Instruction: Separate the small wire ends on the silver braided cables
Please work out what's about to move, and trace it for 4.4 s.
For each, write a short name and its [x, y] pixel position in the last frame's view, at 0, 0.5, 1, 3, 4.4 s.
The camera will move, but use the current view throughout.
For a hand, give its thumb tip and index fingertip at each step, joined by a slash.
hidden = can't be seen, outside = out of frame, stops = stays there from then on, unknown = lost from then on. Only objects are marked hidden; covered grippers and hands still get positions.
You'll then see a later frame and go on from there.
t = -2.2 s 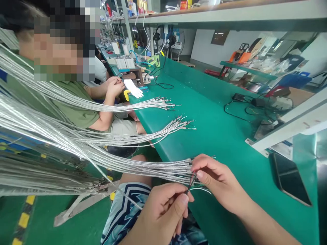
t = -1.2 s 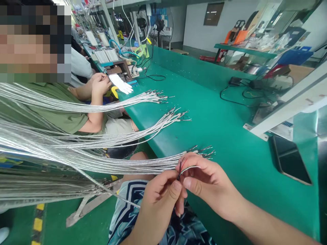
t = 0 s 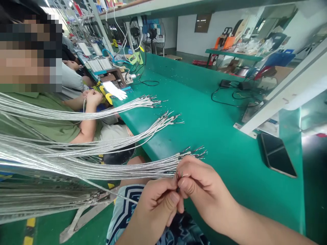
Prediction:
silver braided cable: [110, 193] [105, 195] [103, 195] [83, 184] [101, 189]
left hand: [182, 190]/[184, 208] [180, 207]/[188, 223] [176, 195]/[174, 227] [159, 195]/[162, 218] [172, 184]/[175, 204]
right hand: [179, 179]/[185, 202] [177, 190]/[180, 205] [170, 191]/[184, 204] [167, 190]/[170, 184] [189, 173]/[182, 168]

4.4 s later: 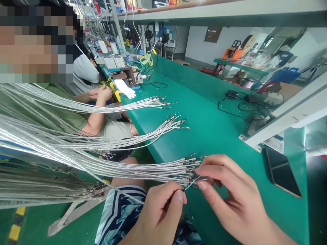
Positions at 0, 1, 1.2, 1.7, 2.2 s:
silver braided cable: [115, 189] [120, 188] [123, 189] [121, 189] [114, 191]
left hand: [182, 191]/[184, 213] [181, 198]/[187, 216] [185, 201]/[189, 219] [185, 197]/[189, 219] [185, 193]/[186, 219]
right hand: [202, 182]/[197, 177] [198, 174]/[202, 184] [200, 177]/[203, 186] [205, 171]/[195, 177] [209, 173]/[198, 169]

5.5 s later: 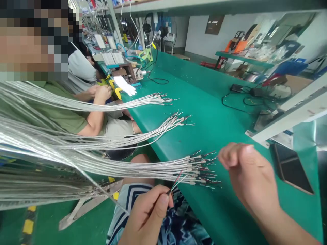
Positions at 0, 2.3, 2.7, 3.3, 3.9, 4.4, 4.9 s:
silver braided cable: [105, 193] [118, 198] [115, 195] [121, 202] [120, 201] stops
right hand: [243, 147]/[232, 167] [197, 197]/[196, 200] [218, 176]/[212, 177] [215, 185]/[204, 190] [209, 186]/[208, 192] [209, 191]/[199, 195] [211, 205]/[206, 210]

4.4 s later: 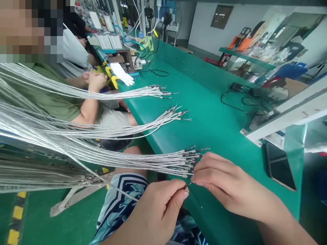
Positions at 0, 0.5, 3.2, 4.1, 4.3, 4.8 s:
silver braided cable: [110, 185] [106, 186] [157, 101] [152, 113] stops
left hand: [186, 188]/[185, 206] [190, 200]/[192, 219] [206, 25]/[200, 24] [180, 159]/[182, 154] [177, 153]/[180, 152] [178, 149]/[180, 147]
right hand: [201, 182]/[191, 185] [201, 195]/[196, 199] [177, 184]/[171, 160] [209, 135]/[204, 138] [207, 135]/[204, 139] [217, 134]/[210, 136]

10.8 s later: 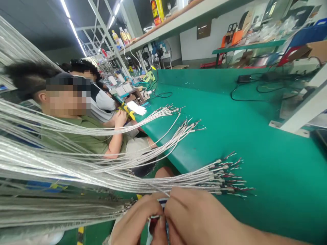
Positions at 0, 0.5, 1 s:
silver braided cable: [151, 185] [135, 191] [146, 192]
right hand: [171, 217]/[169, 223] [178, 211]/[182, 218] [172, 194]/[173, 196]

